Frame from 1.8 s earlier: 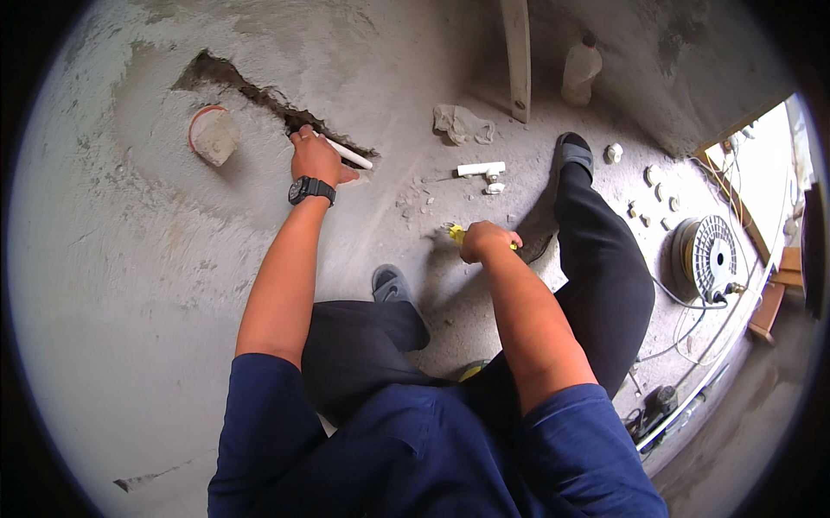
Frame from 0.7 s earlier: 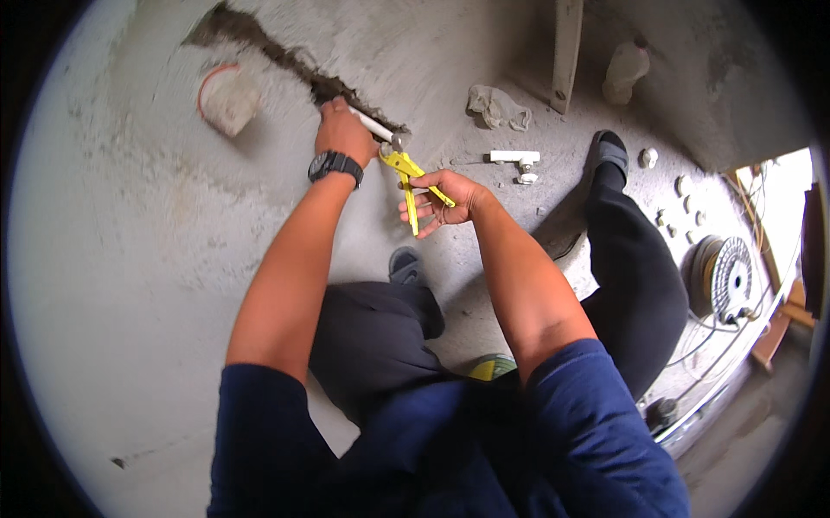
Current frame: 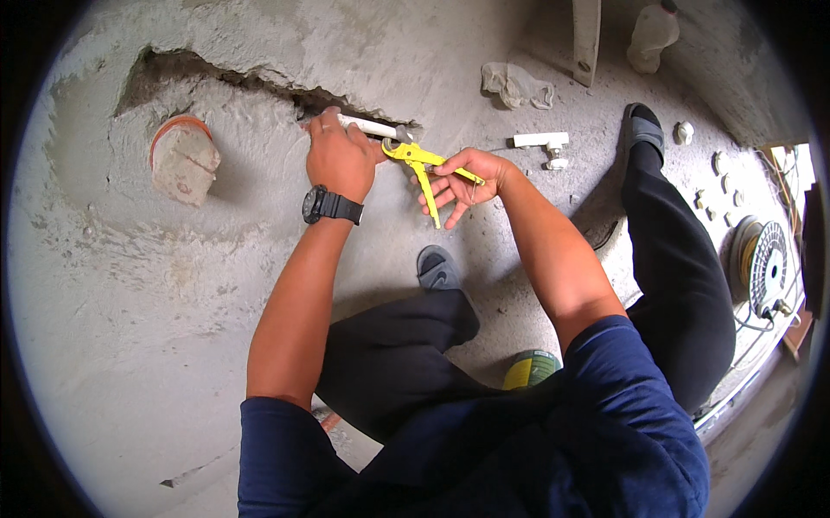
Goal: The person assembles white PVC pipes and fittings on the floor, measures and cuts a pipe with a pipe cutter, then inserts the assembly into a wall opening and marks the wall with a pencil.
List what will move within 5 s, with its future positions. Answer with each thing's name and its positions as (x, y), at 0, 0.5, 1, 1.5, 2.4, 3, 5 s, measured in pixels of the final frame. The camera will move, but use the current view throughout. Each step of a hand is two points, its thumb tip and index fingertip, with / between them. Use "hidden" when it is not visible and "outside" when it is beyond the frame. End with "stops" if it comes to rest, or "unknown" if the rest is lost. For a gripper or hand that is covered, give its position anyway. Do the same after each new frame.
yellow pipe cutter: (419, 158) (421, 152) (442, 151) (424, 151) (444, 170) (476, 159) (453, 86)
white PVC pipe with elbow: (361, 126) (365, 128) (371, 126) (368, 123) (376, 129) (394, 146) hidden
left hand: (353, 125)/(336, 111) (354, 124)/(340, 116) (372, 143)/(339, 104) (368, 139)/(340, 103) (369, 138)/(348, 112) (373, 138)/(343, 103) (393, 136)/(339, 112)
right hand: (435, 169)/(413, 184) (443, 164)/(424, 182) (468, 183)/(472, 153) (443, 177)/(451, 140) (444, 191)/(456, 175) (456, 179)/(453, 170) (417, 132)/(422, 95)

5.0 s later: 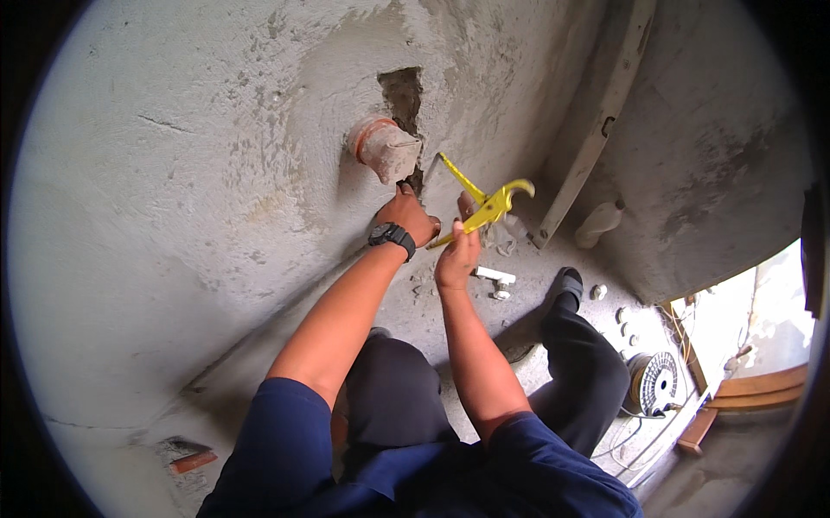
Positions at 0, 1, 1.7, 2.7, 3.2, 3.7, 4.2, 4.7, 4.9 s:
yellow pipe cutter: (485, 212) (603, 232) (459, 293) (420, 252) (417, 253) (414, 254) (416, 251) stops
left hand: (427, 224)/(397, 188) (414, 194)/(392, 181) (408, 186)/(396, 183) (393, 205)/(389, 195) (396, 210)/(394, 202) (402, 214)/(395, 207) (401, 210)/(392, 196) (402, 200)/(389, 188) (402, 197)/(390, 184)
right hand: (453, 228)/(461, 208) (589, 226)/(588, 219) (460, 296)/(447, 299) (430, 255)/(409, 262) (427, 259)/(409, 265) (423, 261)/(402, 263) (423, 257)/(407, 264) stops

